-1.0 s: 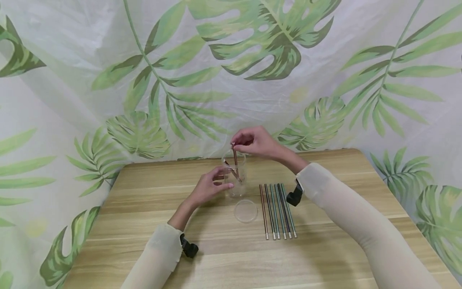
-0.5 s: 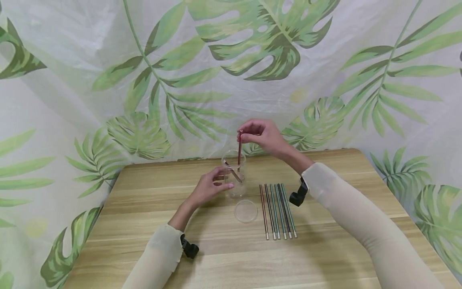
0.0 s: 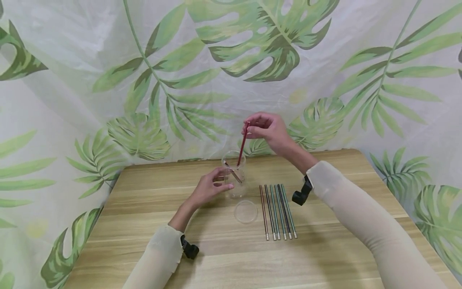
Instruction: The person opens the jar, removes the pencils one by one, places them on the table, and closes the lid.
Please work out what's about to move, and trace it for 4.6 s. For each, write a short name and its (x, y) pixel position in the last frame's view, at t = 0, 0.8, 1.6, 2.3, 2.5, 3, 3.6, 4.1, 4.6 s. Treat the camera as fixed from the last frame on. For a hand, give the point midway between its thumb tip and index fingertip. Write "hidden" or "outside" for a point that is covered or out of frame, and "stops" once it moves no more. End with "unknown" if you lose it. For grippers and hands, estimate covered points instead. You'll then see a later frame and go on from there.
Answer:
red striped pencil: (243, 147) (253, 131) (276, 147) (290, 166) (294, 172) (297, 186) (297, 201) (296, 207) (295, 209)
right hand: (236, 127) (257, 105) (268, 115) (275, 134) (278, 141) (279, 157) (280, 172) (279, 179) (278, 181)

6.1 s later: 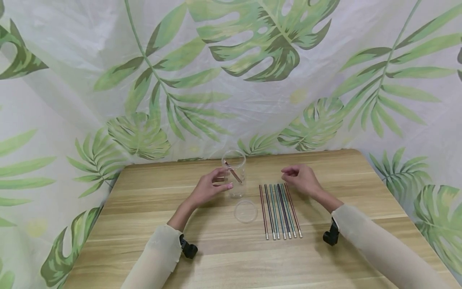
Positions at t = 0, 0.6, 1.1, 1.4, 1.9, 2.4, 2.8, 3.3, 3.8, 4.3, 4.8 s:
right hand: (273, 174) (252, 159) (235, 152) (227, 155) (222, 160) (219, 165) (219, 165) (219, 165) (218, 164) (219, 159) (224, 152)

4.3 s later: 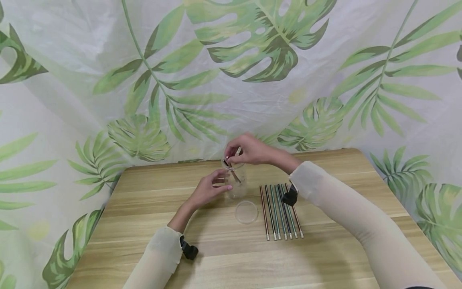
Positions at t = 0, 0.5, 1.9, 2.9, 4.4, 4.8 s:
red striped pencil: (234, 171) (235, 165) (243, 145) (259, 133) (295, 167) (301, 182)
right hand: (219, 160) (224, 153) (242, 122) (265, 107) (280, 137) (283, 153)

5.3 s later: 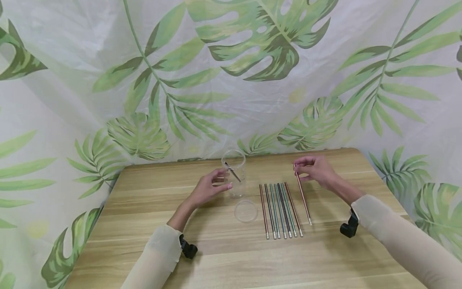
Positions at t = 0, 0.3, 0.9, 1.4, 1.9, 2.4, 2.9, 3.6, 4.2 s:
red striped pencil: (302, 193) (302, 200) (301, 207) (302, 209) stops
right hand: (285, 167) (285, 173) (284, 180) (283, 182) (281, 183) (281, 183) (280, 184) (275, 171) (260, 162)

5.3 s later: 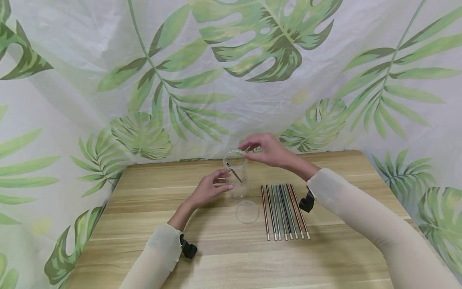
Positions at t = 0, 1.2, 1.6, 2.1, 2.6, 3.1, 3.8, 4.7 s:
dark blue striped pencil: (235, 173) (235, 173) (235, 173) (234, 173) (232, 172) (232, 164) (241, 152) (253, 139)
right hand: (233, 153) (220, 163) (219, 164) (219, 164) (218, 161) (222, 152) (239, 135) (262, 117)

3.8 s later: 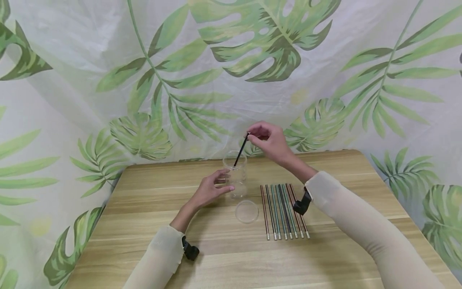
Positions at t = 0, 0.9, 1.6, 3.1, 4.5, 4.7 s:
dark blue striped pencil: (240, 152) (252, 139) (273, 138) (298, 180) (307, 207) (308, 209)
right hand: (239, 135) (262, 117) (276, 112) (290, 153) (290, 181) (289, 183)

